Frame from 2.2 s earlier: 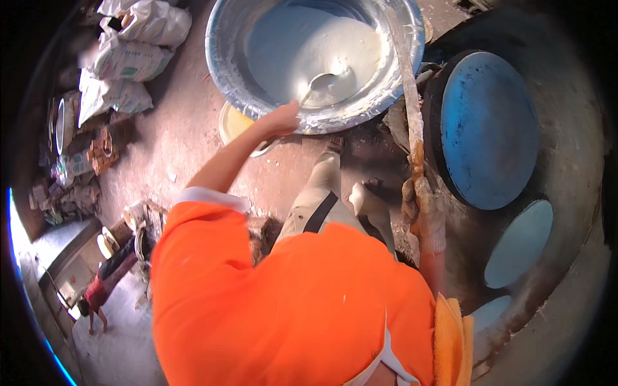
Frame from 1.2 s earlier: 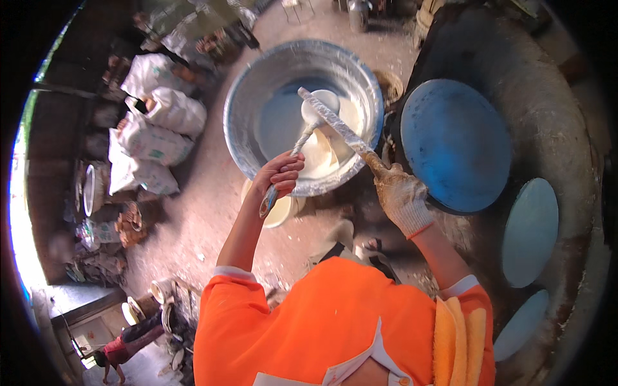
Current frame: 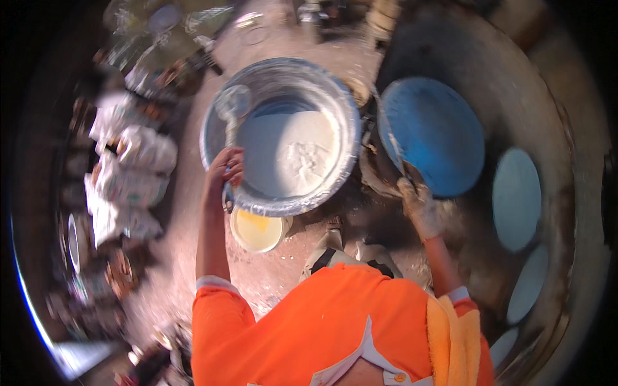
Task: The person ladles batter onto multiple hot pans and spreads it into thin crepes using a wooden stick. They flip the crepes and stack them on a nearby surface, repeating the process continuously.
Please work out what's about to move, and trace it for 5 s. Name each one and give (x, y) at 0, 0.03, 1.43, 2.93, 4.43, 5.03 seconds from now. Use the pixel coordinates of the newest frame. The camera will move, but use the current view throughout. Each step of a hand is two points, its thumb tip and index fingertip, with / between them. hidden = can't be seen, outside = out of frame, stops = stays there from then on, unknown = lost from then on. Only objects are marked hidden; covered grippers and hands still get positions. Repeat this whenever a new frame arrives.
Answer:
metal ladle with blue handle: (231, 133) (232, 133) (424, 98) (402, 112) (369, 181) (286, 172)
long wooden spreading stick: (394, 143) (395, 143) (473, 167) (430, 129) (425, 181) (389, 151)
left hand: (231, 148)/(237, 153) (234, 145)/(236, 151) (414, 122)/(409, 118) (398, 130)/(403, 136) (353, 236)/(353, 221) (281, 205)/(285, 192)
right hand: (403, 186)/(405, 170) (404, 191)/(407, 175) (457, 198)/(465, 190) (443, 167)/(440, 165) (451, 222)/(445, 213) (365, 190)/(360, 191)

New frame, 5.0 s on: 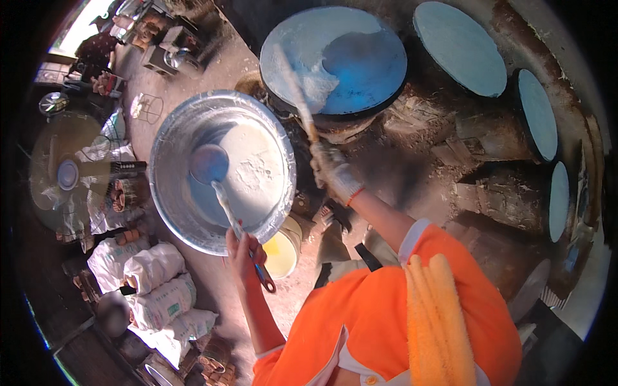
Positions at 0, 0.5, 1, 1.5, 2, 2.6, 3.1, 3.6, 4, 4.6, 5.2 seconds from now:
metal ladle with blue handle: (226, 205) (238, 256) (247, 191) (274, 184) (305, 146) (331, 121) (323, 101) (299, 98) (303, 103) (282, 62) (284, 102)
long wooden spreading stick: (301, 106) (345, 108) (366, 106) (365, 97) (370, 99) (373, 89) (360, 46) (367, 72) (349, 70) (360, 92) (324, 93)
left hand: (245, 234)/(241, 220) (266, 283)/(254, 266) (276, 224)/(265, 209) (305, 208)/(294, 193) (335, 185)/(322, 167) (360, 158)/(345, 137) (346, 141)/(336, 116) (316, 126)/(313, 114) (322, 134)/(319, 121) (293, 73)/(291, 72) (276, 131)/(286, 122)
right hand: (311, 156)/(309, 160) (350, 138)/(345, 150) (383, 154)/(385, 169) (402, 139)/(404, 149) (407, 137)/(409, 146) (422, 98)/(420, 109) (389, 73)/(391, 78) (382, 110)/(379, 91) (379, 105)/(376, 91) (411, 132)/(399, 123) (369, 119)/(363, 121)

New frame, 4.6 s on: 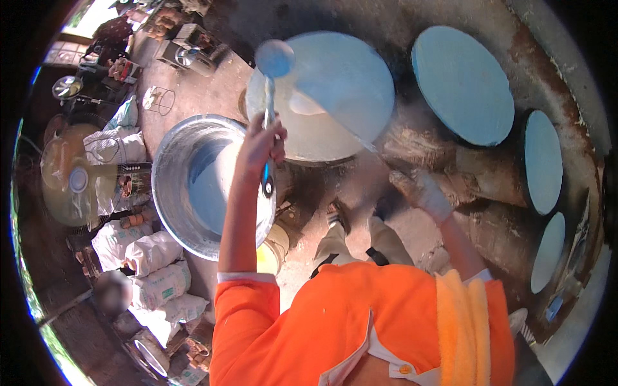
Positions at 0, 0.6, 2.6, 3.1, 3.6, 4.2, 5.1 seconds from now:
metal ladle with blue handle: (269, 106) (265, 149) (173, 226) (251, 179) (515, 339) (494, 354) (525, 338)
long wooden spreading stick: (352, 133) (310, 137) (332, 122) (431, 179) (464, 351) (465, 356) (476, 358)
left hand: (277, 120)/(278, 116) (255, 176)/(267, 167) (171, 233)/(178, 226) (243, 207)/(249, 219) (509, 332)/(503, 333) (494, 347)/(496, 344) (522, 333)/(524, 331)
right hand: (395, 183)/(386, 170) (349, 170)/(346, 166) (357, 181)/(359, 166) (413, 231)/(409, 229) (437, 342)/(438, 339) (449, 355)/(449, 353) (468, 351)/(463, 352)

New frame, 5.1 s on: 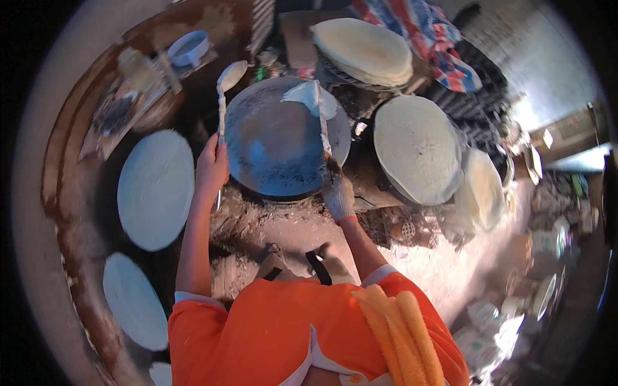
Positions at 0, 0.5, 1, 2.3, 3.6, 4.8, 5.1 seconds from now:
metal ladle with blue handle: (222, 114) (217, 138) (209, 144) (233, 219) hidden (213, 238) (248, 217)
long wooden spreading stick: (323, 130) (323, 134) (288, 127) (285, 186) (292, 198) (331, 153) (330, 163)
left hand: (223, 144)/(220, 132) (225, 164)/(228, 148) (215, 161)/(220, 156) (234, 270)/(228, 251) (151, 345)/(158, 293) (220, 272)/(232, 256) (251, 250)/(264, 237)
right hand: (325, 171)/(333, 164) (325, 164)/(329, 156) (312, 163)/(316, 157) (338, 225)/(329, 217) (299, 233)/(298, 245) (357, 196)/(352, 205) (358, 205)/(355, 213)

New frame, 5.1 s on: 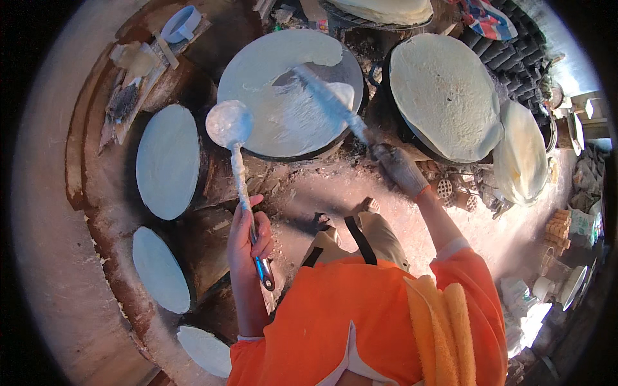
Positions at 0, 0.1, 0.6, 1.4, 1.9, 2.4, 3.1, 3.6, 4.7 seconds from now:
metal ladle with blue handle: (239, 179) (252, 175) (257, 144) (219, 146) (238, 114) (236, 138) (219, 128) (296, 99) (437, 68)
long wooden spreading stick: (343, 112) (332, 145) (355, 84) (333, 96) (323, 91) (305, 122) (285, 124) (291, 132) (436, 129)
large thin round crepe: (445, 96) (445, 96) (445, 96) (445, 96) (445, 96) (445, 96) (445, 96) (449, 89) (510, 147)
left hand: (243, 213)/(257, 198) (253, 209)/(268, 193) (249, 180)/(264, 171) (214, 179)/(231, 165) (234, 133)/(249, 125) (238, 155)/(244, 153) (220, 161)/(238, 144) (312, 141)/(308, 123) (432, 125)/(438, 107)
right hand: (376, 160)/(374, 169) (368, 175)/(365, 183) (371, 144)/(372, 124) (346, 145)/(352, 131) (341, 135)/(337, 124) (322, 158)/(322, 147) (322, 152)/(317, 138) (393, 138)/(413, 112) (536, 179)/(543, 184)

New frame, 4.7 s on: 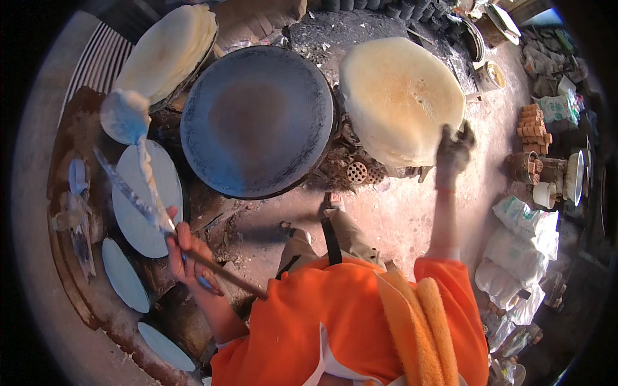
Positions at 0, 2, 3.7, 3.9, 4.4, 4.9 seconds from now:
metal ladle with blue handle: (150, 179) outside outside outside outside (156, 376)
long wooden spreading stick: (174, 234) outside outside outside outside (166, 379)
large thin round crepe: (402, 99) hidden hidden hidden (170, 371) hidden
large thin round crepe with browned spots: (162, 383) (162, 383) (179, 381) (163, 341) (140, 309) (145, 238)
left hand: (164, 238)/(173, 207) outside outside outside outside (166, 384)/(163, 375)
right hand: (447, 125)/(464, 124) (170, 290)/(170, 286) (138, 373)/(137, 370) (135, 324)/(135, 319) (115, 296)/(113, 286) (120, 236)/(119, 224)

